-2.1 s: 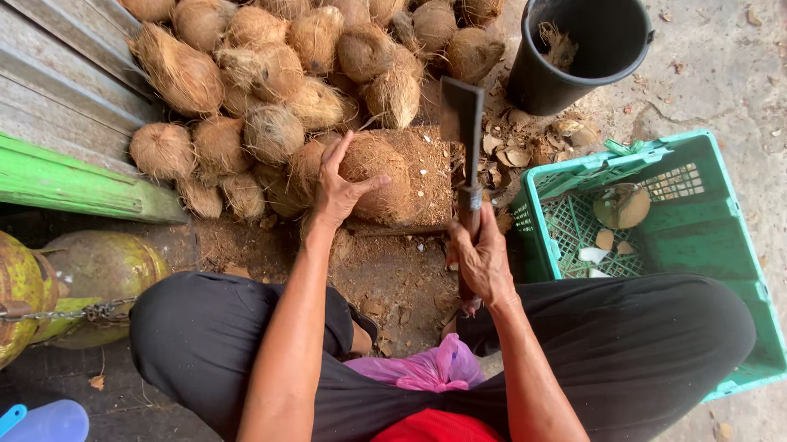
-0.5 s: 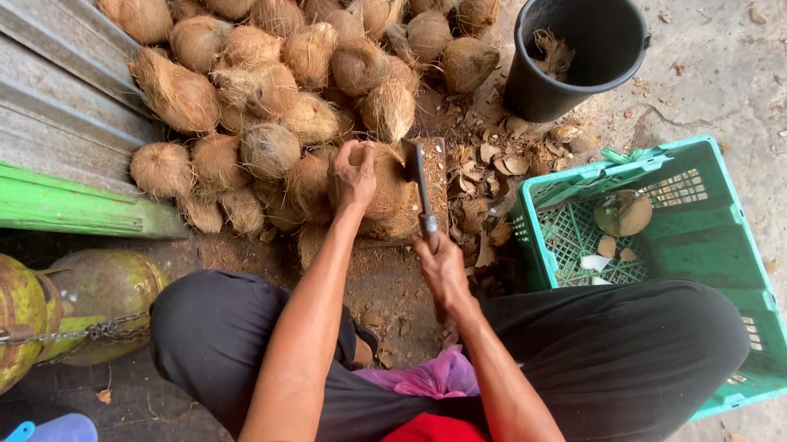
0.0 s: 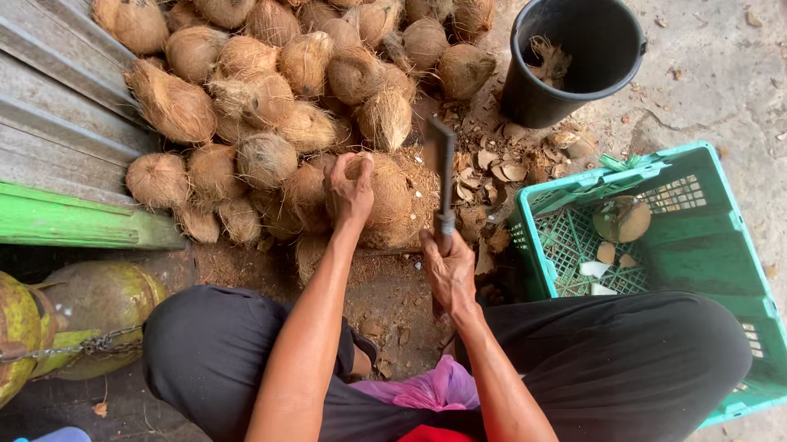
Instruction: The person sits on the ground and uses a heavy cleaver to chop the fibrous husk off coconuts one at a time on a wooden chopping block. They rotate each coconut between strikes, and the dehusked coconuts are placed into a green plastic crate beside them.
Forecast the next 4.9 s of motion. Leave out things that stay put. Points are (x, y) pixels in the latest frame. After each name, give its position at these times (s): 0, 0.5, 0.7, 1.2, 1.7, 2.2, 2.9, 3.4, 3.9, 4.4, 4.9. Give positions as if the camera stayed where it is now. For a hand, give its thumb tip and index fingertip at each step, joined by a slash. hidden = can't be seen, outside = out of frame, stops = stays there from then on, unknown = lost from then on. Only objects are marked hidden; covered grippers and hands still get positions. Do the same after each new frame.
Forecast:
heavy cleaver with wooden handle: (445, 216) (420, 226) (408, 235) (438, 221) (411, 222) (427, 218) (424, 212) (422, 216) (419, 238) (413, 224) (430, 223)
brown coconut: (374, 190) (367, 191) (354, 194) (346, 195) (355, 188) (363, 187) (367, 187) (361, 189) (355, 206) (354, 193) (355, 192)
left hand: (367, 158)/(359, 160) (352, 159)/(342, 163) (362, 178)/(327, 174) (348, 186)/(329, 158) (340, 155)/(348, 156) (347, 153)/(358, 153) (365, 153)/(363, 147) (363, 164)/(346, 154) (350, 173)/(336, 174) (334, 155)/(338, 158) (338, 160)/(344, 171)
right hand: (426, 235)/(431, 250) (409, 248)/(422, 264) (398, 256)/(410, 270) (428, 241)/(446, 256) (399, 245)/(408, 261) (411, 243)/(425, 263) (409, 234)/(416, 252) (413, 243)/(423, 251) (406, 260)/(414, 273) (399, 253)/(414, 270) (400, 247)/(405, 264)

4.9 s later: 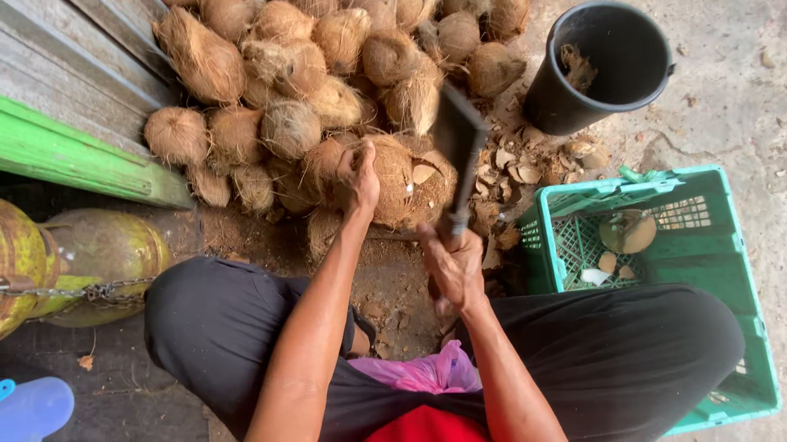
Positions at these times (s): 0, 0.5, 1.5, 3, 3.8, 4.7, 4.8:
heavy cleaver with wooden handle: (457, 212) (428, 211) (463, 208) (455, 205) (442, 204) (432, 215) (433, 215)
brown coconut: (376, 176) (378, 179) (386, 178) (386, 174) (382, 181) (388, 189) (387, 188)
left hand: (364, 141)/(367, 153) (367, 141)/(365, 147) (385, 151)/(373, 155) (391, 135)/(375, 145) (386, 136)/(368, 141) (390, 187)/(378, 153) (397, 174)/(374, 150)
right hand: (425, 233)/(427, 250) (425, 232)/(424, 239) (437, 225)/(443, 243) (437, 222)/(444, 241) (422, 226)/(428, 245) (414, 236)/(426, 253) (416, 237)/(427, 253)

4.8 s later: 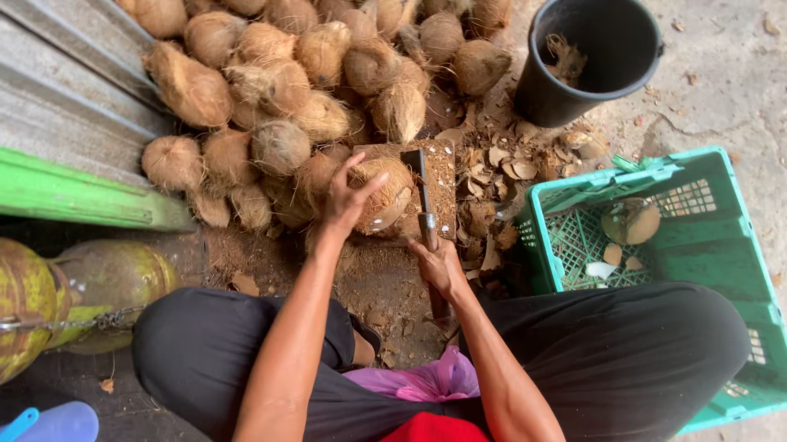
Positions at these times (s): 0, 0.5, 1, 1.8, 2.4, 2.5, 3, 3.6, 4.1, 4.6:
heavy cleaver with wooden handle: (427, 217) (438, 217) (461, 208) (433, 217) (439, 217) (463, 210) (462, 222) (431, 213) (416, 226) (462, 209)
left hand: (386, 179)/(363, 157) (374, 155)/(368, 161) (378, 154)/(367, 159) (368, 171)/(362, 170) (364, 162)/(356, 163) (363, 159)/(357, 163) (362, 158)/(355, 162) (355, 156)/(351, 167) (349, 161)/(346, 164) (386, 153)/(389, 161)
right hand: (411, 241)/(424, 256) (423, 244)/(438, 260) (433, 232)/(437, 247) (419, 243)/(428, 257) (424, 242)/(431, 258) (433, 234)/(437, 254) (423, 232)/(432, 259) (409, 233)/(420, 256) (401, 252)/(414, 267) (442, 233)/(455, 254)

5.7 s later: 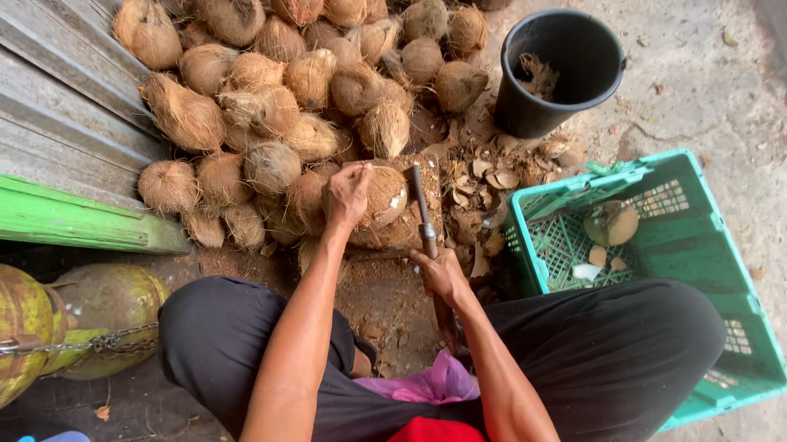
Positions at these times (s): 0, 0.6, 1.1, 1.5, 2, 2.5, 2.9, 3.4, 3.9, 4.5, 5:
heavy cleaver with wooden handle: (427, 228) (428, 226) (429, 226) (429, 226) (426, 227) (420, 236) (405, 237) (442, 219) (422, 226) (446, 217) (425, 219)
brown coconut: (373, 196) (376, 196) (371, 196) (372, 198) (373, 197) (371, 201) (347, 207) (374, 193) stops
left hand: (367, 165)/(364, 168) (369, 159)/(359, 158) (371, 161)/(368, 173) (371, 164)/(369, 173) (375, 168)/(369, 173) (365, 180)/(361, 180) (335, 190)/(325, 179) (371, 163)/(362, 168) (371, 164)/(359, 168) (373, 165)/(367, 175) (375, 164)/(359, 167)
right hand: (413, 248)/(423, 267) (412, 247)/(420, 251) (413, 246)/(425, 267) (407, 246)/(423, 261) (412, 246)/(415, 257) (402, 257)/(413, 274) (391, 263)/(401, 274) (419, 236)/(426, 257) (403, 247)/(414, 265) (420, 227)/(426, 252) (419, 239)/(420, 254)

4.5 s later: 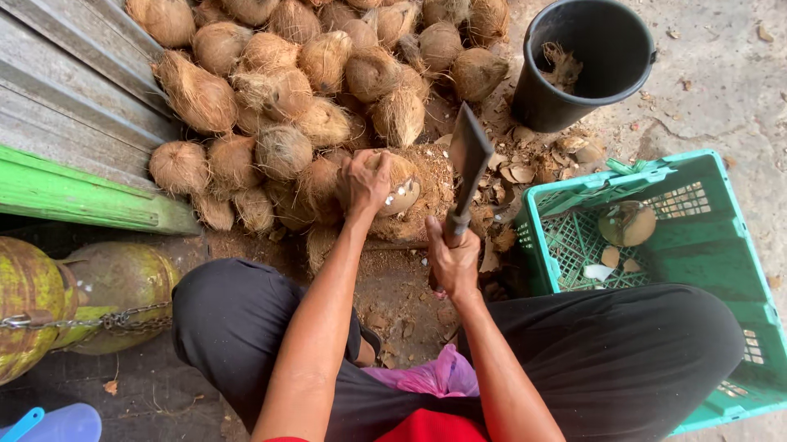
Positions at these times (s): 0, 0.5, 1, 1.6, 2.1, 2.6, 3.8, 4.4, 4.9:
heavy cleaver with wooden handle: (459, 214) (436, 214) (437, 220) (437, 218) (429, 229) (469, 206) (431, 221) (436, 226) (428, 225)
right hand: (432, 223)/(437, 249) (429, 235)/(430, 250) (421, 236)/(435, 258) (424, 242)/(436, 256) (417, 247)/(425, 259) (446, 223)/(447, 229) (420, 232)/(421, 248) (417, 246)/(430, 263) (414, 249)/(429, 265)

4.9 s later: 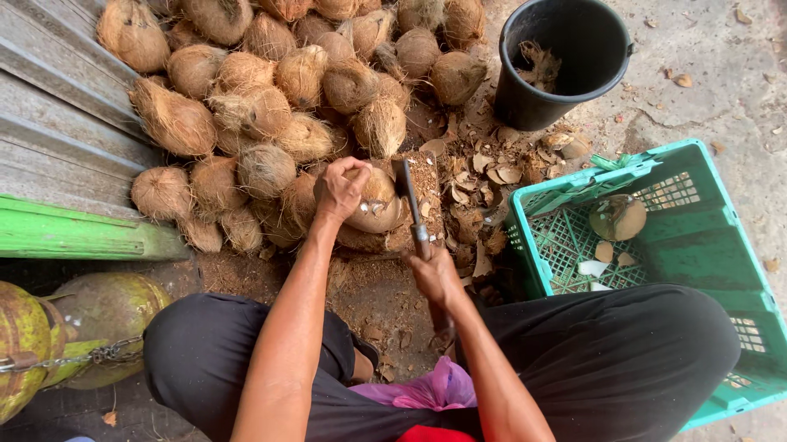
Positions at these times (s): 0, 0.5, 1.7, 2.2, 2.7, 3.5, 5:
heavy cleaver with wooden handle: (418, 228) (442, 214) (408, 256) (420, 224) (430, 219) (469, 210) (408, 237)
brown coconut: (369, 199) (366, 201) (337, 230) (347, 208) (339, 195) (339, 189) (341, 216)
left hand: (367, 164)/(369, 172) (362, 167)/(364, 175) (335, 202)/(306, 191) (339, 191)/(322, 186) (322, 191)/(315, 186) (332, 176)/(308, 168) (337, 190)/(291, 170)
right hand: (406, 254)/(421, 269) (419, 243)/(431, 259) (396, 282)/(416, 292) (404, 244)/(420, 261) (408, 241)/(419, 261) (448, 226)/(460, 238) (400, 263)/(413, 277)

